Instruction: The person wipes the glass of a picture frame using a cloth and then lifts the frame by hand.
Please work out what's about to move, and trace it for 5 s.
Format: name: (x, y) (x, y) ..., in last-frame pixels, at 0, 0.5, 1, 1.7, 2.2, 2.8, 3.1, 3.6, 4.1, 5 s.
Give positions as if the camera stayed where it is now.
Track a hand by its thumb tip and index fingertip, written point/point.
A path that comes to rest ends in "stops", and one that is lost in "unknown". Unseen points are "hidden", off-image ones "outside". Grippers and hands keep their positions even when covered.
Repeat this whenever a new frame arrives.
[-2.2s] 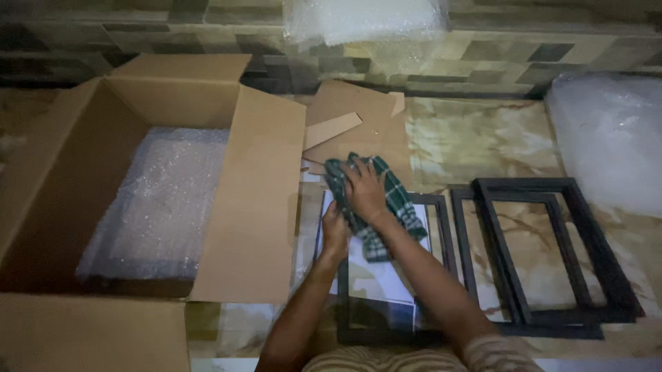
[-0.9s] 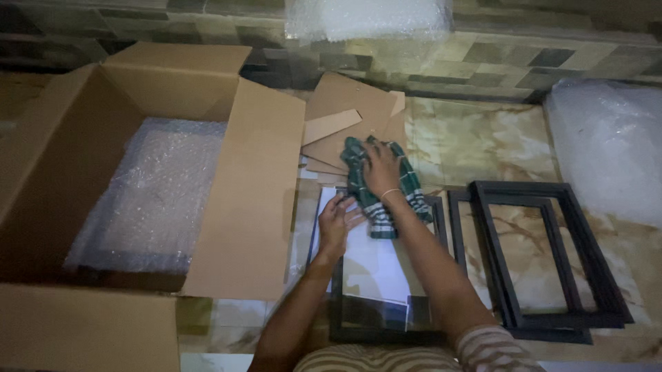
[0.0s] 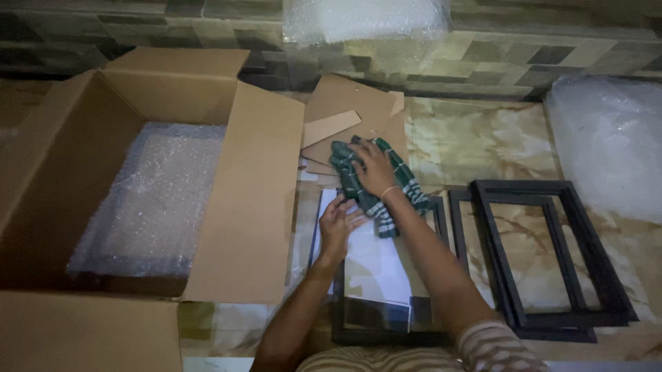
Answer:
green checked cloth: (379, 186) (406, 206) (400, 186) (428, 251) (413, 202) (423, 242) (413, 190) (418, 251) (407, 188) (400, 202)
right hand: (354, 161)/(348, 145) (387, 177)/(390, 161) (378, 160)/(377, 144) (405, 222)/(405, 204) (394, 165)/(399, 151) (402, 205)/(403, 190) (398, 157)/(403, 145) (399, 222)/(399, 205) (391, 157)/(397, 145) (387, 167)/(393, 154)

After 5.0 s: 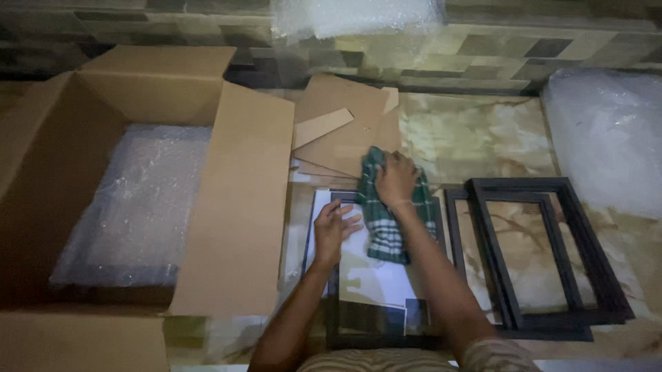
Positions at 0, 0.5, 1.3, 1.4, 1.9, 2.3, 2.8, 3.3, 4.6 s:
green checked cloth: (394, 204) (382, 249) (370, 200) (374, 214) (380, 244) (377, 199) (398, 260) (389, 200) (408, 216)
left hand: (339, 212)/(339, 201) (323, 201)/(331, 197) (320, 203)/(340, 205) (322, 203)/(345, 207) (323, 201)/(332, 202) (334, 207)/(340, 205) (337, 212)/(342, 204) stops
right hand: (380, 168)/(386, 154) (349, 223)/(341, 206) (347, 167)/(348, 152) (349, 179)/(352, 167) (355, 211)/(352, 194) (354, 165)/(356, 151) (370, 232)/(364, 213) (366, 162)/(367, 148) (385, 179)/(388, 165)

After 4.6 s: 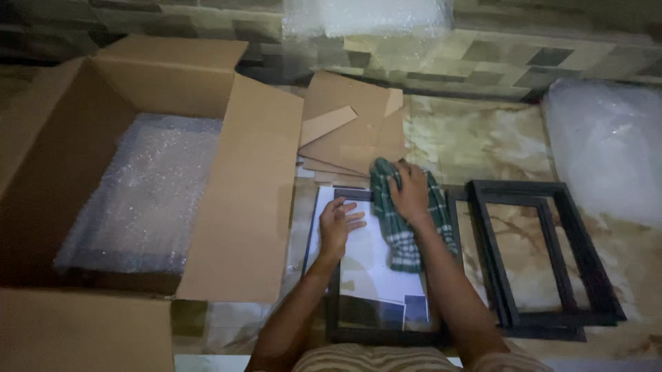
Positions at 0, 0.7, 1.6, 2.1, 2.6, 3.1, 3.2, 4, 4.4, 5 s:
green checked cloth: (412, 213) (414, 213) (424, 247) (401, 194) (389, 238) (461, 266) (512, 266) (509, 261) stops
clear glass pane: (388, 251) (388, 251) (386, 251) (385, 247) (386, 252) (387, 252) (387, 252) (390, 262) (392, 267) (389, 277)
left hand: (341, 210)/(343, 199) (341, 207)/(343, 197) (338, 208)/(340, 197) (337, 205)/(339, 195) (326, 198)/(343, 197) (342, 203)/(340, 196) (341, 204)/(341, 196) (338, 227)/(341, 218) (340, 241)/(341, 232) (344, 262)/(342, 254)
right hand: (391, 175)/(394, 162) (402, 174)/(408, 164) (434, 218)/(433, 194) (381, 156)/(385, 145) (346, 217)/(346, 197) (464, 239)/(447, 221) (497, 230)/(486, 208) (442, 231)/(440, 219) (442, 249)/(444, 237) (432, 279)/(443, 259)

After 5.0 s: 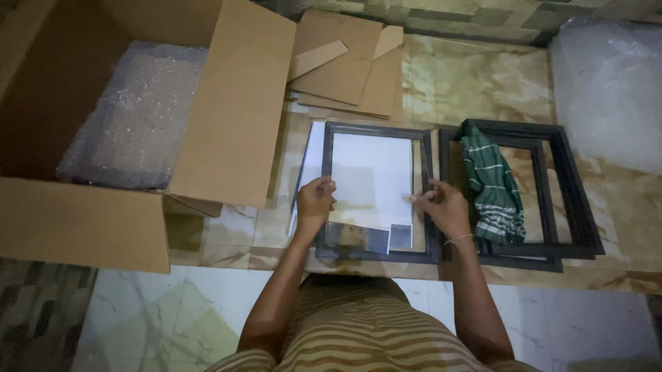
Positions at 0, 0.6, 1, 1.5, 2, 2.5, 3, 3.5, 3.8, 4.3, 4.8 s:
clear glass pane: (375, 199) (378, 199) (377, 199) (379, 200) (379, 199) (379, 198) (379, 196) (378, 195) (378, 194) (380, 190) (380, 185)
left hand: (333, 185)/(332, 179) (336, 189)/(332, 185) (334, 188)/(330, 184) (340, 191)/(335, 189) (340, 190)/(334, 186) (335, 192)/(334, 190) (337, 217)/(331, 225) (321, 223)/(330, 212) (327, 215)/(329, 211) (317, 205)/(326, 191) (328, 186)/(326, 181)
right hand: (416, 200)/(429, 183) (418, 202)/(432, 186) (417, 205)/(432, 188) (419, 206)/(433, 190) (420, 208)/(433, 192) (420, 206)/(434, 193) (420, 204)/(434, 191) (423, 204)/(437, 190) (426, 202)/(434, 188) (431, 196)/(432, 186) (429, 194)/(432, 187)

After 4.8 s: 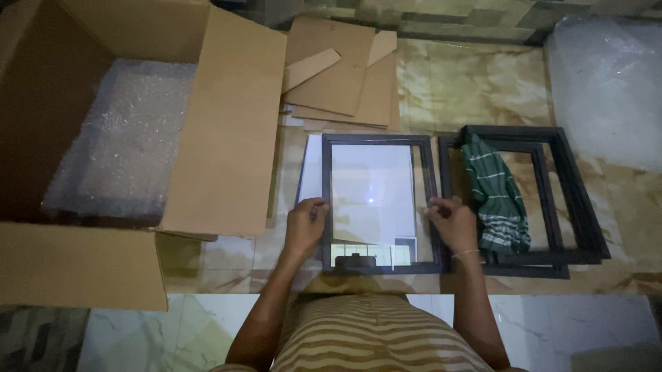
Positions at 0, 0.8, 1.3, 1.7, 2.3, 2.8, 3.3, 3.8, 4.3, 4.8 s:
clear glass pane: (379, 204) (378, 203) (379, 206) (380, 204) (380, 184) (391, 182) (387, 182) stops
black picture frame: (379, 203) (379, 203) (379, 203) (380, 205) (381, 184) (391, 183) (387, 182) stops
left hand: (325, 207)/(323, 201) (326, 206)/(322, 199) (330, 202)/(320, 194) (331, 203)/(325, 196) (324, 182)/(322, 170) (330, 176)/(326, 164) (331, 174)/(327, 161) (331, 177)/(334, 176) (332, 178)/(337, 176) (332, 178)/(341, 174)
right hand: (429, 210)/(431, 202) (426, 211)/(434, 202) (426, 205)/(443, 199) (426, 197)/(437, 198) (430, 176)/(445, 172) (437, 178)/(449, 174) (430, 187)/(446, 177) (427, 190)/(441, 179) (422, 187)/(438, 180) (391, 149)/(396, 135)

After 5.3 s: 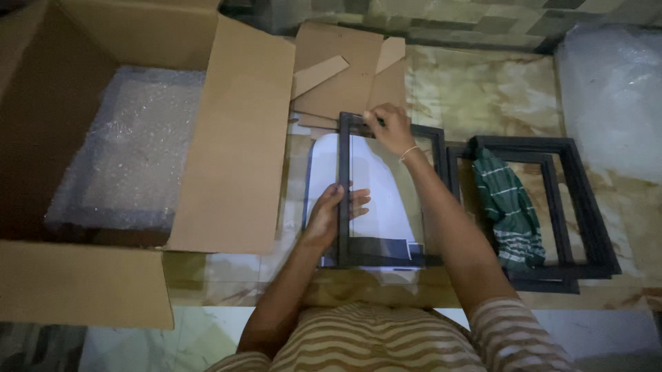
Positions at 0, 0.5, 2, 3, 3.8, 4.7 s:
clear glass pane: (394, 190) (394, 195) (381, 156) stops
black picture frame: (394, 190) (394, 195) (381, 155) stops
left hand: (341, 185)/(349, 182) (338, 193)/(348, 196) (326, 159)/(336, 163) (324, 160)/(336, 161) (325, 158)/(335, 157) (345, 170)/(334, 159)
right hand: (366, 112)/(368, 121) (391, 92)/(395, 116) (362, 56)/(370, 78) (339, 74)/(355, 94) (345, 66)/(360, 94) (343, 76)/(353, 88)

